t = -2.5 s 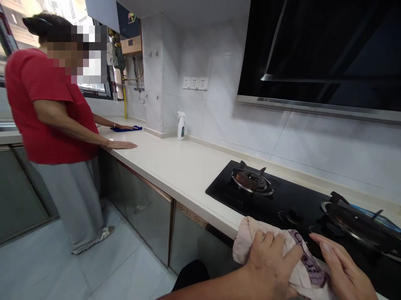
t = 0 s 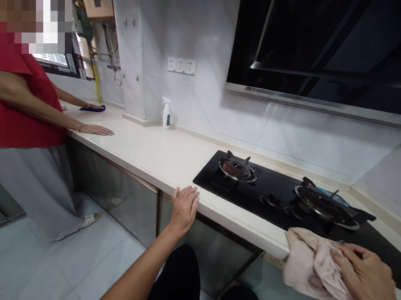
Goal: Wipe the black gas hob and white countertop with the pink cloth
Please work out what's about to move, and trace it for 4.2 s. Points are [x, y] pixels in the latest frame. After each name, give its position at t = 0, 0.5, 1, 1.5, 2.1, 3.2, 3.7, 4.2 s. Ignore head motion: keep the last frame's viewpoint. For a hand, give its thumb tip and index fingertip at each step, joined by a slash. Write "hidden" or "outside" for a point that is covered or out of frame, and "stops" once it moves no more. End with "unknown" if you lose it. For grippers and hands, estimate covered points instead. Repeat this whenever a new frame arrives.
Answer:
pink cloth: [315, 263] [243, 228] [213, 210] [290, 254] hidden [257, 233] [347, 282] hidden
right hand: [335, 248]/[331, 249] [239, 227]/[244, 213] [212, 222]/[212, 202] [293, 266]/[293, 244] unknown

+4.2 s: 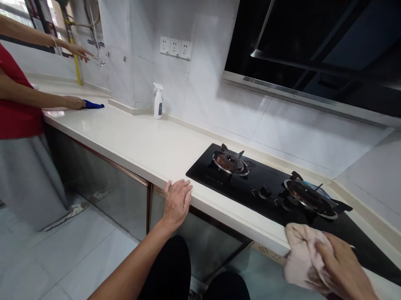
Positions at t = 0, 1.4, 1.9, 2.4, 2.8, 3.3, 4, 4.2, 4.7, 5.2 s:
pink cloth: hidden [225, 201] [230, 209] [260, 232] [259, 229] [198, 199] [197, 200] [222, 214] [239, 228] [197, 201]
left hand: [188, 192]/[194, 188] [188, 194]/[194, 190] [187, 194]/[193, 190] [184, 192]/[191, 189] [176, 182]/[180, 180] [173, 184]/[178, 176] [172, 184]/[178, 177] [173, 184]/[178, 180] stops

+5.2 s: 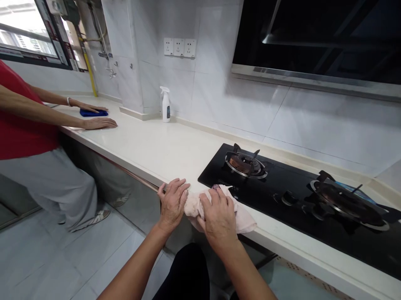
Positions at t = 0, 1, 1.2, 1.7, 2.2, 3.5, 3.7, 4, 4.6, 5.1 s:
pink cloth: [212, 208] [372, 297] outside [350, 269] [308, 244] [269, 225] [286, 233] [327, 254] [326, 256] [317, 257]
left hand: [185, 191]/[190, 187] [186, 188]/[190, 184] [186, 189]/[190, 184] [187, 189]/[191, 185] [226, 196]/[228, 196] [221, 204]/[226, 201] stops
right hand: [201, 215]/[201, 196] outside/[376, 278] outside [334, 233]/[335, 230] [300, 216]/[302, 213] [266, 200]/[269, 200] [282, 208]/[284, 205] [327, 229]/[330, 228] [326, 231]/[330, 229] [324, 246]/[322, 238]

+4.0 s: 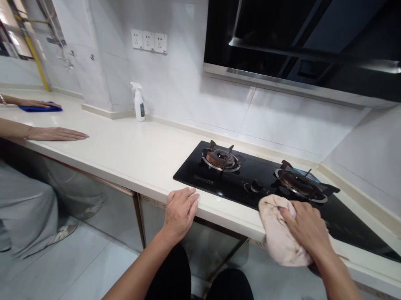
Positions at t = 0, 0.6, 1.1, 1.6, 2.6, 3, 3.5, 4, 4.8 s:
pink cloth: [286, 230] [284, 232] [277, 234] [285, 240] [284, 239] [285, 239] [285, 239] [294, 243] [292, 234]
right hand: [285, 209]/[288, 208] [284, 211]/[288, 209] [282, 224]/[281, 218] [291, 231]/[289, 224] [291, 231]/[293, 227] [292, 231]/[294, 228] [292, 231]/[294, 229] [314, 223]/[306, 223] [290, 212]/[293, 205]

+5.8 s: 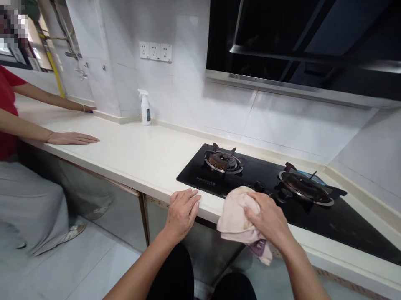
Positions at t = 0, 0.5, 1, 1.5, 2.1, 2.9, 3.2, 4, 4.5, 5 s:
pink cloth: [243, 219] [310, 244] [306, 241] [245, 218] [236, 217] [297, 240] [260, 226] [241, 221] [255, 227] [254, 226]
right hand: [249, 208]/[247, 197] [315, 228]/[317, 221] [310, 226]/[313, 218] [250, 207]/[251, 197] [243, 208]/[241, 197] [304, 226]/[306, 218] [268, 216]/[269, 207] [249, 214]/[248, 203] [262, 218]/[262, 208] [261, 217]/[262, 207]

